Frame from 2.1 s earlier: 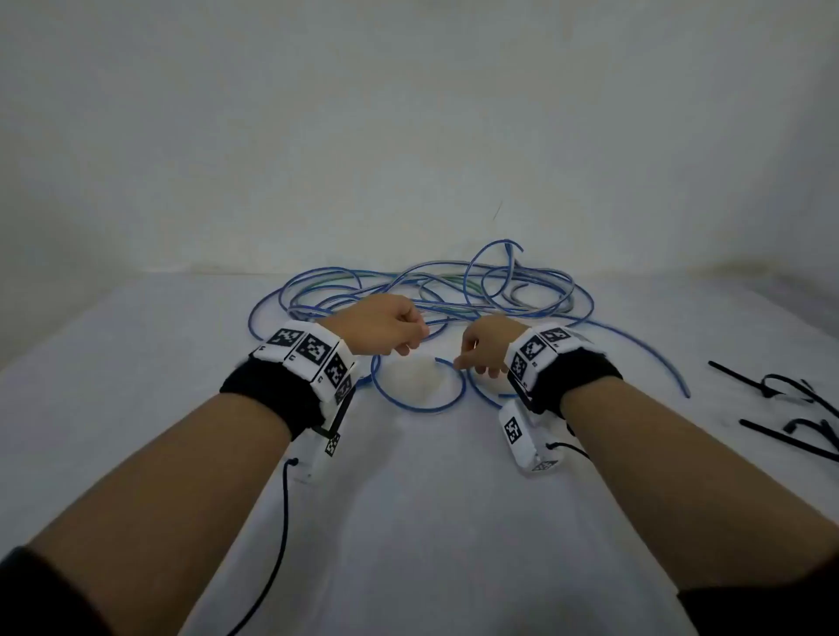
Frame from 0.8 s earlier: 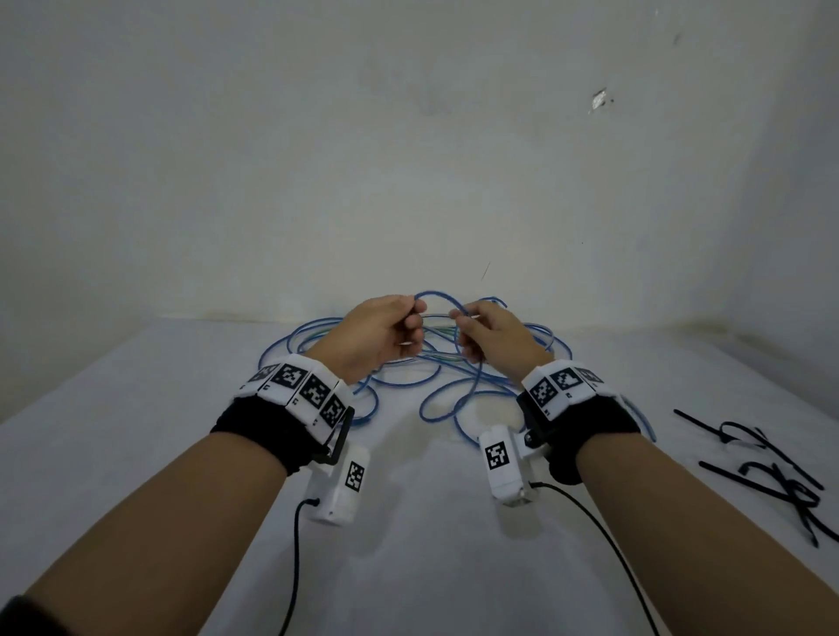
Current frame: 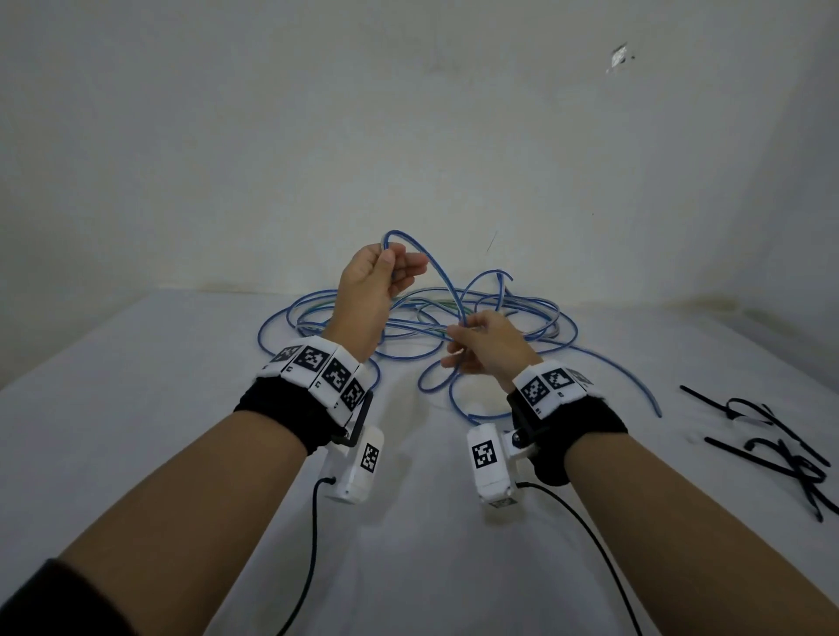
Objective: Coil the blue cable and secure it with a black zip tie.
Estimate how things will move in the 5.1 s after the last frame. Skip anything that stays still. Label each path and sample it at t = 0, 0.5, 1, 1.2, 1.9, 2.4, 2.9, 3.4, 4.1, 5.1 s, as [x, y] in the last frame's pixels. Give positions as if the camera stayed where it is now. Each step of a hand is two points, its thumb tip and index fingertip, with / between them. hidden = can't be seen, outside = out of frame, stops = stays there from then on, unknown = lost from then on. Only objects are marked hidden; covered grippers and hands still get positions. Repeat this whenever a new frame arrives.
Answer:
blue cable: [452, 308] [432, 324] [447, 355] [456, 359] [449, 320] [430, 302] [434, 293] [416, 305] [404, 331] [438, 335]
left hand: [386, 250]/[405, 251] [405, 262]/[419, 262] [416, 306]/[417, 323] [427, 322]/[420, 345] [406, 318]/[399, 349] [400, 256]/[403, 285] [397, 261]/[407, 281] [382, 254]/[399, 263] [390, 297]/[384, 313] [431, 325]/[439, 354]
right hand: [448, 328]/[458, 322] [449, 328]/[439, 328] [446, 335]/[449, 328] [455, 338]/[457, 332] [500, 294]/[501, 301] [478, 338]/[482, 318] [477, 319]/[458, 323] [458, 338]/[450, 334] [463, 366]/[463, 349] [482, 319]/[475, 321]

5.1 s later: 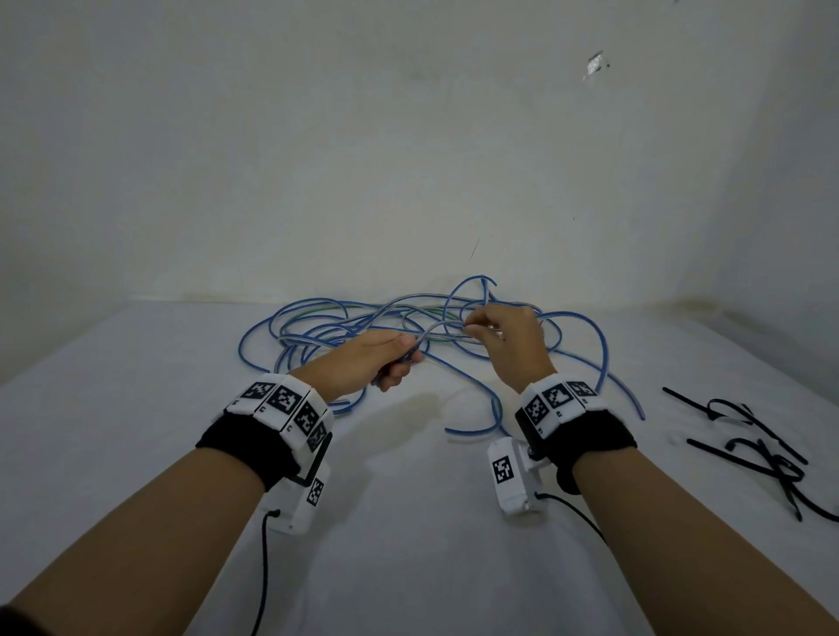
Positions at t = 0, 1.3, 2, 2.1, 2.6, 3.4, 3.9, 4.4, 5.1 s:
blue cable: [419, 344] [406, 317] [364, 271] [357, 273] [374, 289] [377, 360] [379, 366] [397, 325] [373, 306]
left hand: [412, 334]/[420, 363] [368, 274]/[380, 293] [325, 238]/[344, 245] [319, 241]/[333, 244] [408, 300]/[405, 315] [387, 346]/[354, 370] [397, 315]/[379, 347] [384, 285]/[383, 306] [348, 258]/[362, 276]
right hand: [464, 326]/[457, 328] [463, 334]/[464, 336] [451, 346]/[456, 343] [453, 356]/[457, 347] [442, 332]/[428, 333] [448, 339]/[448, 356] [429, 352]/[412, 310] [458, 309]/[444, 306] [415, 371]/[398, 354]

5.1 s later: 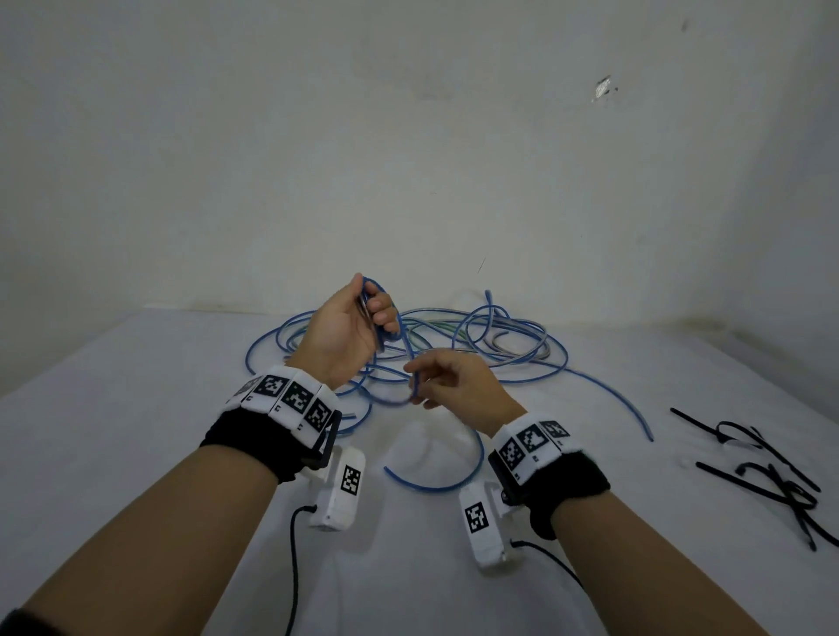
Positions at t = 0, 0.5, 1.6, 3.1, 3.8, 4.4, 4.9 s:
blue cable: [383, 321] [390, 337] [409, 367] [434, 380] [454, 377] [446, 370] [523, 368]
left hand: [359, 273]/[373, 292] [380, 295]/[397, 312] [405, 317]/[409, 358] [430, 331]/[438, 356] [450, 327]/[457, 348] [435, 325]/[445, 345] [510, 327]/[527, 350]
right hand: [423, 387]/[407, 370] [416, 345]/[420, 350] [438, 315]/[428, 295] [446, 341]/[434, 317] [478, 333]/[475, 340] [466, 347]/[477, 346] [546, 343]/[556, 348]

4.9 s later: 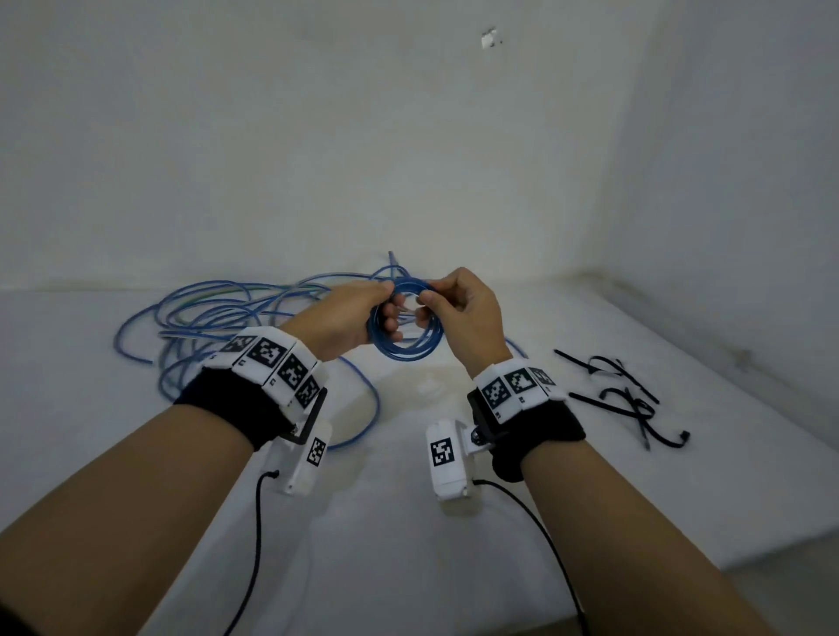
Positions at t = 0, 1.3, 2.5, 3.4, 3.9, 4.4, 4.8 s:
blue cable: [406, 320] [634, 371] [455, 317] [341, 328] [338, 334] [340, 358] [343, 348]
black zip tie: [636, 417] [659, 432] [531, 320] [404, 284] [376, 296] [370, 302] [378, 296]
left hand: [392, 281]/[407, 302] [618, 330]/[633, 351] [437, 276]/[451, 300] [322, 286]/[336, 310] [324, 294]/[336, 315] [340, 305]/[339, 329] [337, 304]/[344, 325]
right hand: [429, 295]/[435, 298] [684, 447]/[706, 457] [536, 299]/[535, 291] [380, 307]/[366, 311] [363, 314]/[363, 316] [360, 316]/[349, 308] [374, 296]/[373, 301]

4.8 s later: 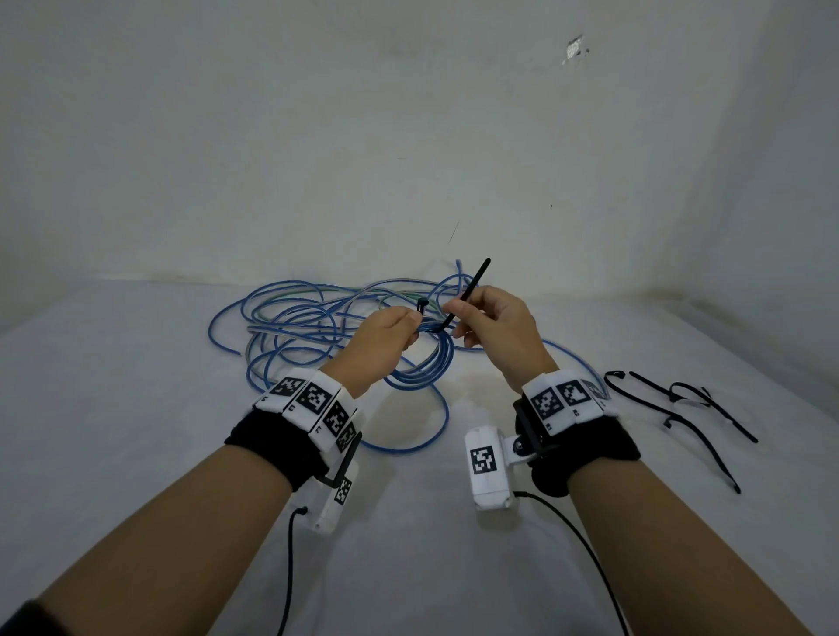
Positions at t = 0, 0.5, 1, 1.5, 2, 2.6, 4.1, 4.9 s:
blue cable: [419, 354] [423, 356] [421, 351] [409, 342] [402, 352] [407, 347] [434, 383] [441, 388]
black zip tie: [458, 304] [458, 301] [452, 292] [424, 307] [422, 315] [430, 312] [467, 318] [465, 320]
left hand: [415, 310]/[421, 331] [413, 313]/[431, 323] [418, 301]/[424, 328] [408, 287]/[428, 290] [409, 296]/[424, 303] [418, 305]/[427, 315] [446, 315]/[450, 329] [450, 323]/[450, 335]
right hand: [453, 305]/[452, 310] [459, 298]/[453, 309] [455, 283]/[446, 299] [440, 300]/[435, 323] [432, 308]/[432, 335] [440, 297]/[434, 313] [470, 294]/[473, 307] [463, 309]/[463, 318]

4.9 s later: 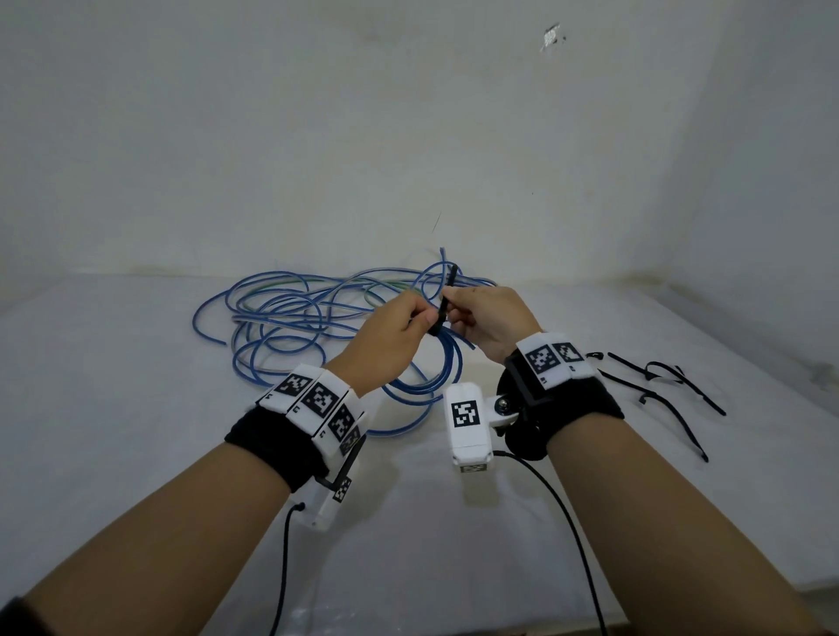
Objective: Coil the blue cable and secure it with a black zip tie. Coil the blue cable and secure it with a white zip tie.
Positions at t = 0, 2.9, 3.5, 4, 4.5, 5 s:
blue cable: [422, 366] [51, 356] [58, 361] stops
black zip tie: [444, 300] [57, 308] [66, 314] stops
blue cable: [304, 311] [260, 305] [376, 216] [482, 220] [434, 199] [398, 268]
left hand: [431, 306]/[432, 317] [64, 305]/[42, 319] [349, 182]/[340, 139] [450, 183]/[474, 197] [390, 174]/[409, 170] [391, 238]/[398, 238]
right hand: [445, 293]/[445, 302] [290, 292]/[306, 302] [407, 217]/[404, 223] [472, 227]/[463, 225] [448, 246]/[431, 241] [416, 280]/[403, 286]

